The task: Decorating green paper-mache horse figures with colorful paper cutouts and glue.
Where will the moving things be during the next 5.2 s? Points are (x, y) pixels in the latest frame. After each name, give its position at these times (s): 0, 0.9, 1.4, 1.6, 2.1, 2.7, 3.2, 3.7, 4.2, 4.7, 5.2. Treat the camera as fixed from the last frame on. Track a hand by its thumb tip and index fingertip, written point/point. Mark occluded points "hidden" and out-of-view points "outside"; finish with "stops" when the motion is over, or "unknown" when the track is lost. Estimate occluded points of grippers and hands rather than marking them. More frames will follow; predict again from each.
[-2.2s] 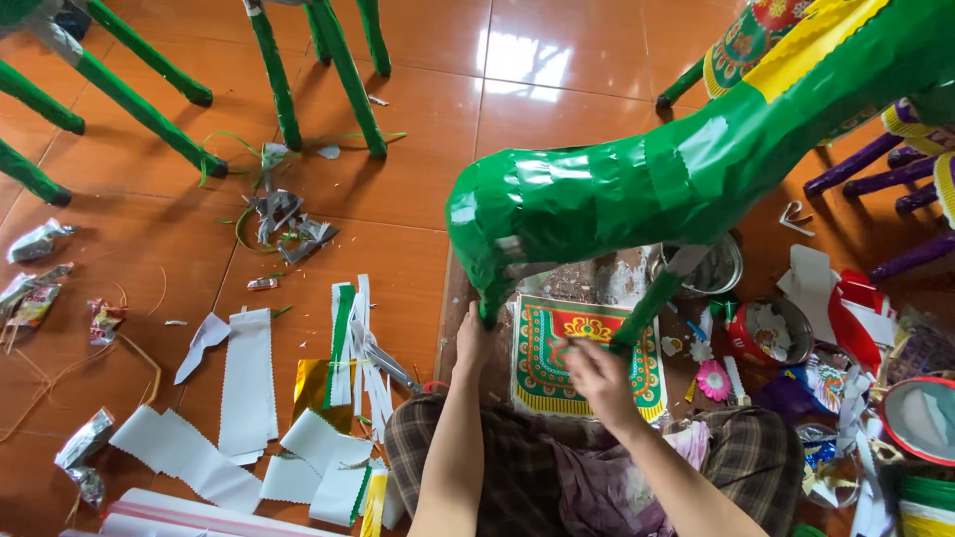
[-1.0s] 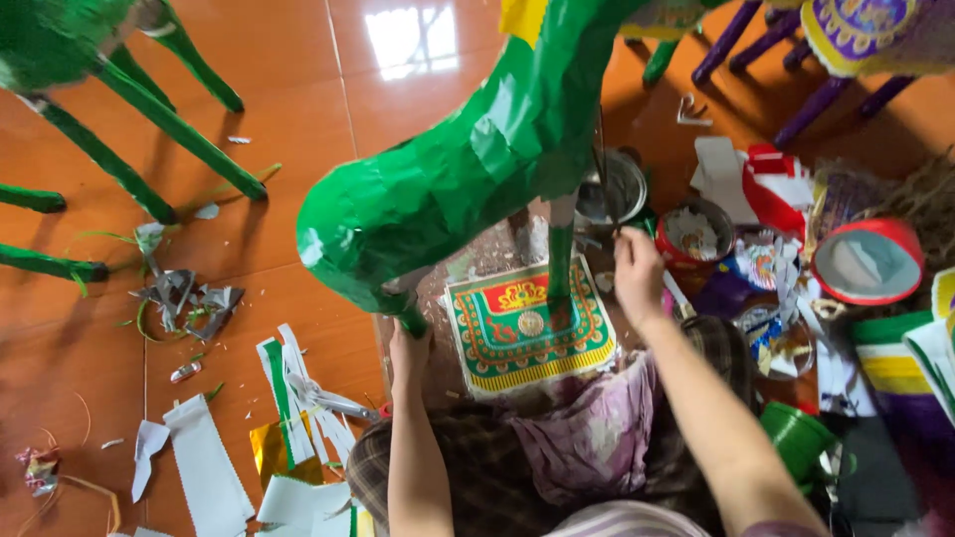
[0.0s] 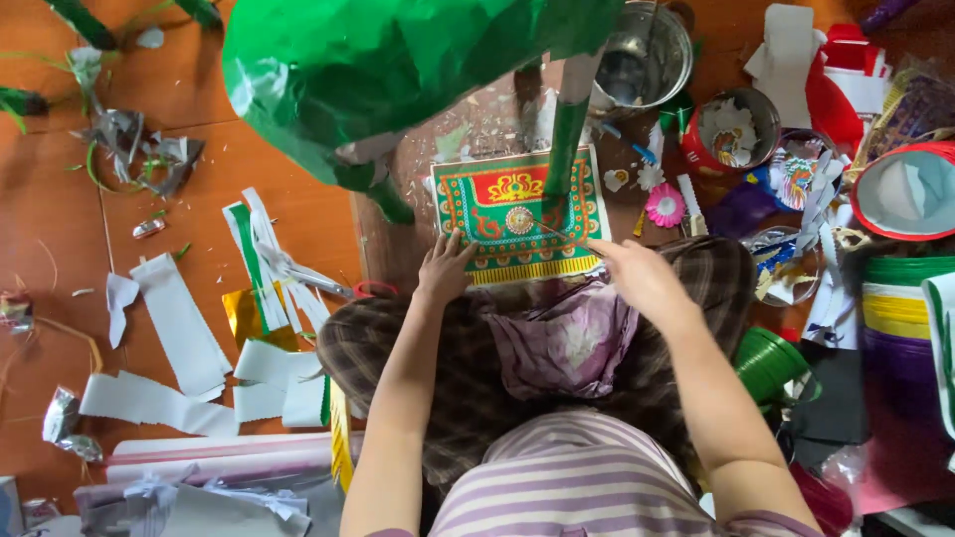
green paper-mache horse: (418, 52) (418, 52) (418, 52) (418, 52) (444, 92) (479, 117) (471, 111) (399, 95) (339, 37) (349, 37) (353, 22)
glue brush stick: (567, 236) (541, 193) (662, 102) (671, 94) hidden hidden hidden hidden (630, 98) stops
white scalloped paper cutout: hidden hidden hidden hidden hidden hidden hidden hidden hidden (832, 263) (819, 214)
left hand: (472, 282)/(475, 245) (474, 278)/(475, 247) (452, 261)/(450, 258) (363, 240)/(366, 244) (255, 200)/(206, 178) (280, 188)/(244, 178) (259, 186)/(237, 174) (354, 223)/(333, 203) (389, 220)/(358, 210) (405, 225)/(376, 219) (423, 237)/(379, 220)
right hand: (617, 262)/(593, 243) (565, 240)/(564, 230) (689, 150)/(685, 145) (684, 165)/(694, 156) (372, 256)/(379, 230) (385, 244)/(383, 217) (409, 238)/(397, 204) (624, 270)/(621, 262) (774, 317)/(772, 317) (798, 280)/(805, 273) (801, 243)/(815, 252)

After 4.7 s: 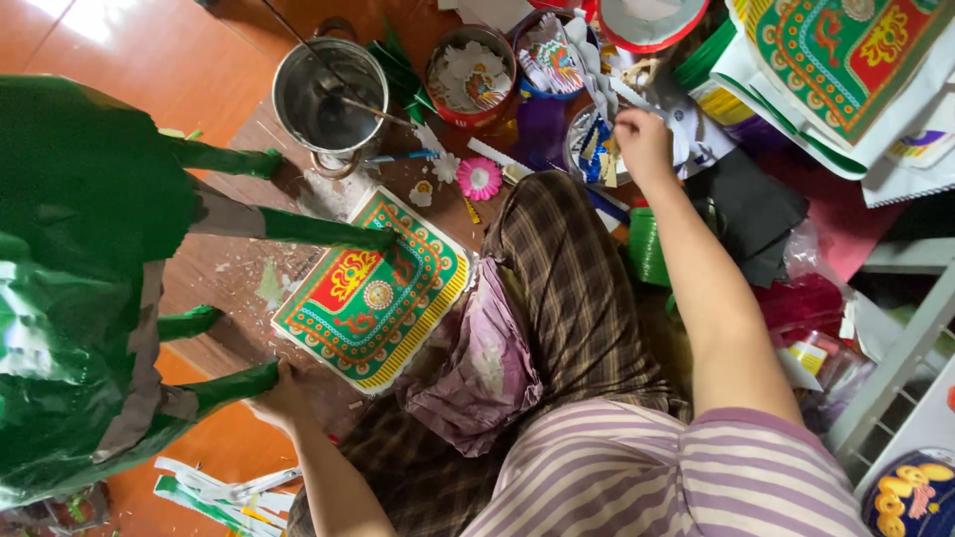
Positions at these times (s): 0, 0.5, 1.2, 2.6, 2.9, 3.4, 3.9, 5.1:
green paper-mache horse: (75, 283) (65, 269) outside stops
white scalloped paper cutout: (627, 97) (589, 61) (401, 301) (321, 271) (321, 270) (326, 274) (332, 288) (302, 328)
left hand: (283, 358)/(255, 375) (306, 355)/(263, 370) (401, 349)/(367, 323) (317, 269)/(304, 254) (346, 267)/(321, 248) (347, 271)/(316, 254) (302, 307)/(304, 294) (356, 355)/(343, 366)
right hand: (616, 133)/(617, 123) (602, 95)/(618, 93) (444, 289)/(433, 292) (355, 293)/(356, 266) (356, 290)/(353, 267) (389, 325)/(358, 304) (393, 337)/(399, 328) (489, 279)/(495, 271)

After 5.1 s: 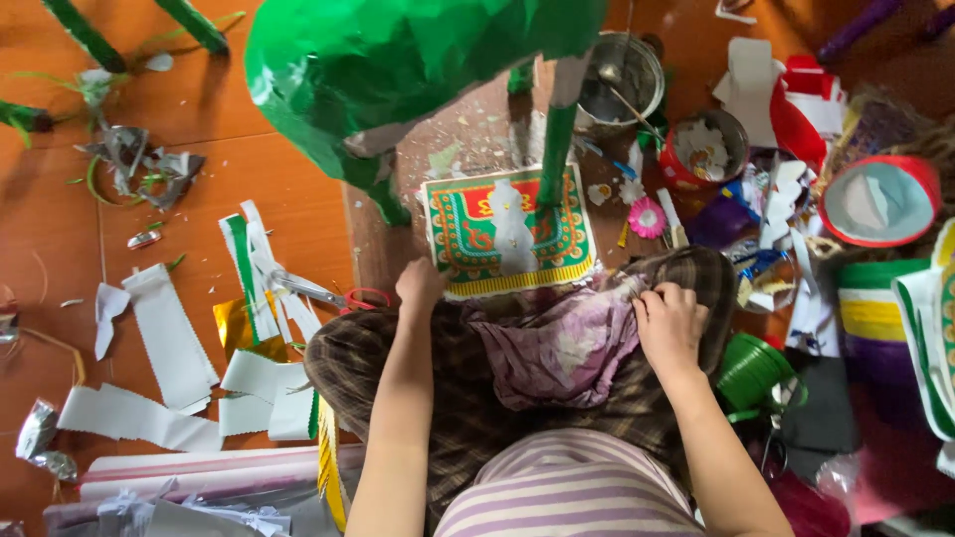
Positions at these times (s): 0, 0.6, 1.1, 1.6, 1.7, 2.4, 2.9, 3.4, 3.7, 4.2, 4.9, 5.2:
patterned paper saddle sheet: (510, 234) (501, 219) (501, 220) (507, 218) (509, 213) (510, 205) (510, 216) (491, 273) (496, 267) (458, 226) (441, 120) (436, 113)
white scalloped paper cutout: (510, 227) (510, 227) (510, 227) (510, 227) (510, 227) (485, 216) (482, 213) (466, 279) (476, 273) (413, 259) (376, 155) (374, 145)
left hand: (452, 274)/(430, 273) (445, 260)/(430, 260) (429, 231)/(432, 249) (427, 225)/(423, 228) (436, 233)/(419, 234) (421, 220)/(401, 209) (446, 223)/(450, 221) (447, 246)/(422, 217) (427, 248)/(419, 227) (322, 220)/(317, 206) (248, 143)/(255, 151) (248, 144)/(251, 150)
right hand: (632, 303)/(642, 301) (473, 288)/(460, 267) (457, 268)/(463, 267) (473, 257)/(474, 257) (474, 274)/(462, 259) (477, 243)/(488, 255) (477, 250)/(478, 253) (446, 334)/(427, 332) (432, 338)/(423, 330) (521, 194)/(515, 178) (532, 15)/(552, 58) (531, 12)/(551, 45)

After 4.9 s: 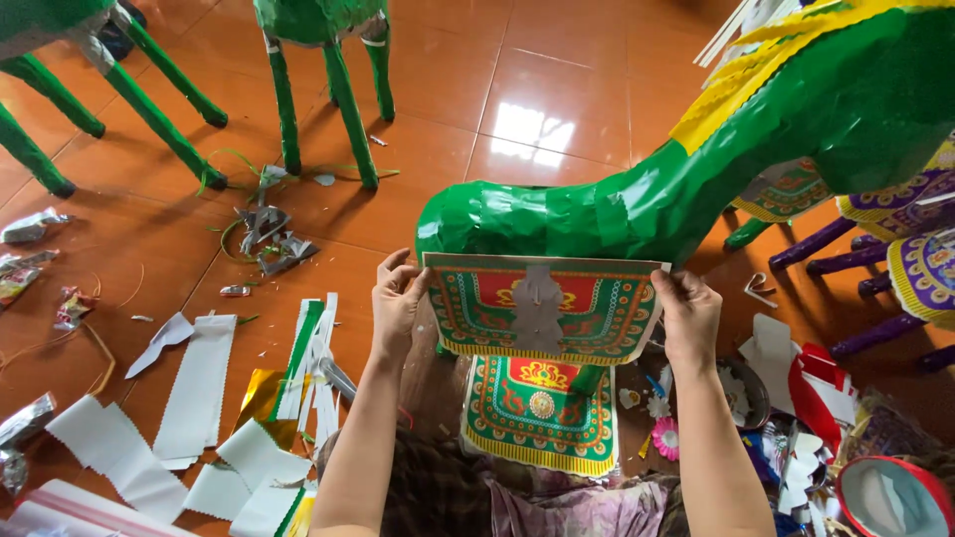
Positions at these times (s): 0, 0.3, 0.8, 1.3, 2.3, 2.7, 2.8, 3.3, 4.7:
patterned paper saddle sheet: (542, 309) (541, 302) (549, 305) (561, 306) (543, 306) (536, 301) (534, 301) (540, 301) (544, 306)
white scalloped paper cutout: (537, 306) (538, 299) (556, 311) (579, 311) (550, 304) (522, 298) (519, 297) (540, 299) (545, 299)
left hand: (432, 270)/(430, 276) (435, 270)/(430, 274) (565, 238)/(549, 199) (557, 230)/(545, 208) (458, 276)/(424, 209) (452, 265)/(426, 206) (452, 264)/(427, 206) (426, 261)/(411, 233) (441, 273)/(430, 276)
right hand: (648, 270)/(653, 296) (646, 268)/(653, 290) (653, 276)/(661, 289) (642, 279)/(735, 225) (560, 289)/(561, 253) (514, 254)/(525, 206) (515, 252)/(525, 205) (556, 279)/(558, 251) (663, 279)/(665, 286)

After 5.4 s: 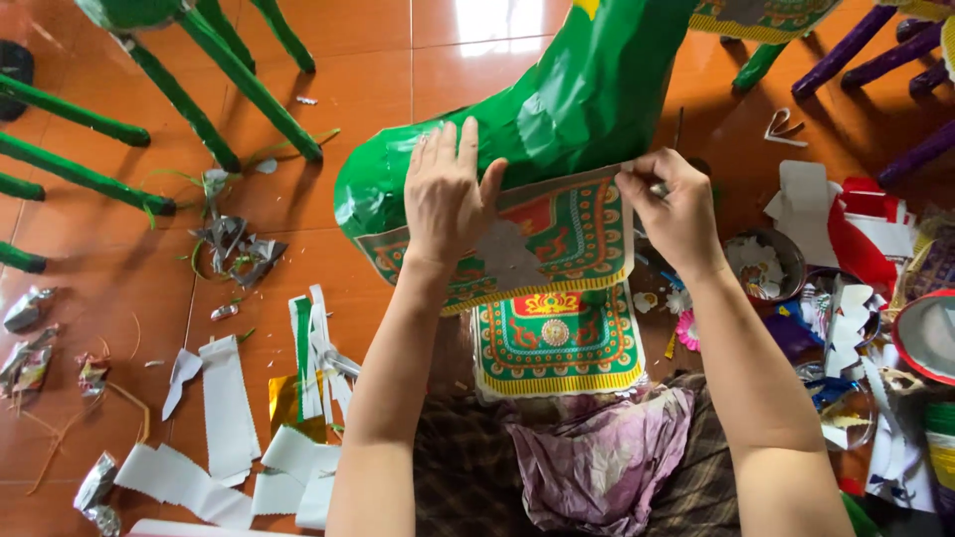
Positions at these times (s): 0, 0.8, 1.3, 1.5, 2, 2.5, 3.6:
patterned paper saddle sheet: (510, 246) (496, 232) (489, 245) (489, 246) (466, 259) (485, 259) (502, 241)
white scalloped paper cutout: (509, 255) (496, 242) (488, 251) (488, 247) (462, 277) hidden (501, 246)
left hand: (506, 161)/(470, 117) (484, 153)/(462, 120) (491, 159)/(467, 111) (501, 168)/(476, 111) (382, 290)/(344, 262) (399, 278)/(361, 245) (400, 290)/(400, 287)
right hand: (616, 176)/(625, 184) (606, 160)/(666, 51) (529, 222)/(507, 203) (532, 219)/(508, 201) (369, 259)/(347, 190) (381, 246)/(349, 183) (627, 238)/(630, 222)

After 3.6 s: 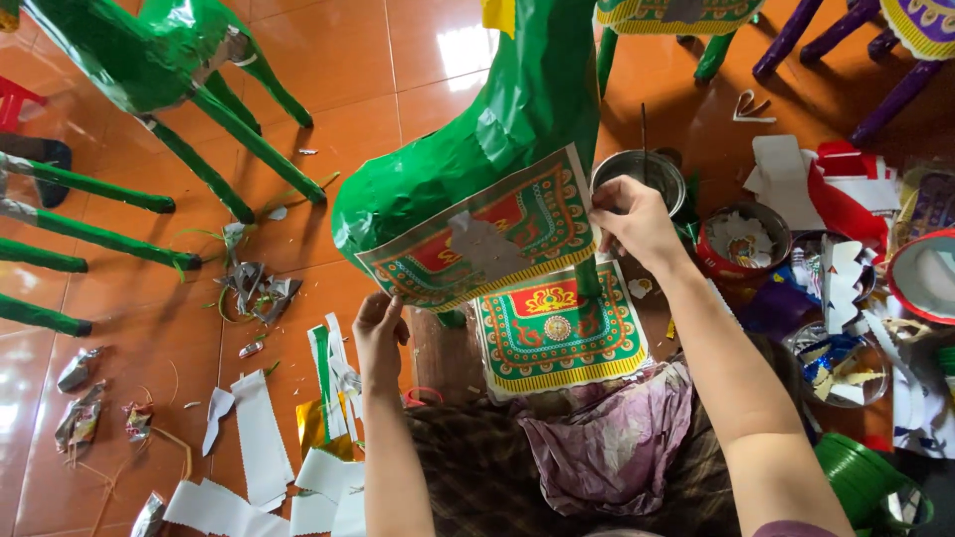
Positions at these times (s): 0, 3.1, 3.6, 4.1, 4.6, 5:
patterned paper saddle sheet: (482, 239) (474, 259) stops
white scalloped paper cutout: (482, 243) (467, 223) stops
green paper strip: (322, 365) (322, 365) (343, 409) (341, 406) (273, 392) (502, 340)
left hand: (396, 298)/(397, 296) (328, 334)/(312, 340) (335, 347)/(298, 349) (311, 356)/(306, 356) (229, 405)/(228, 397) (492, 345)/(481, 320)

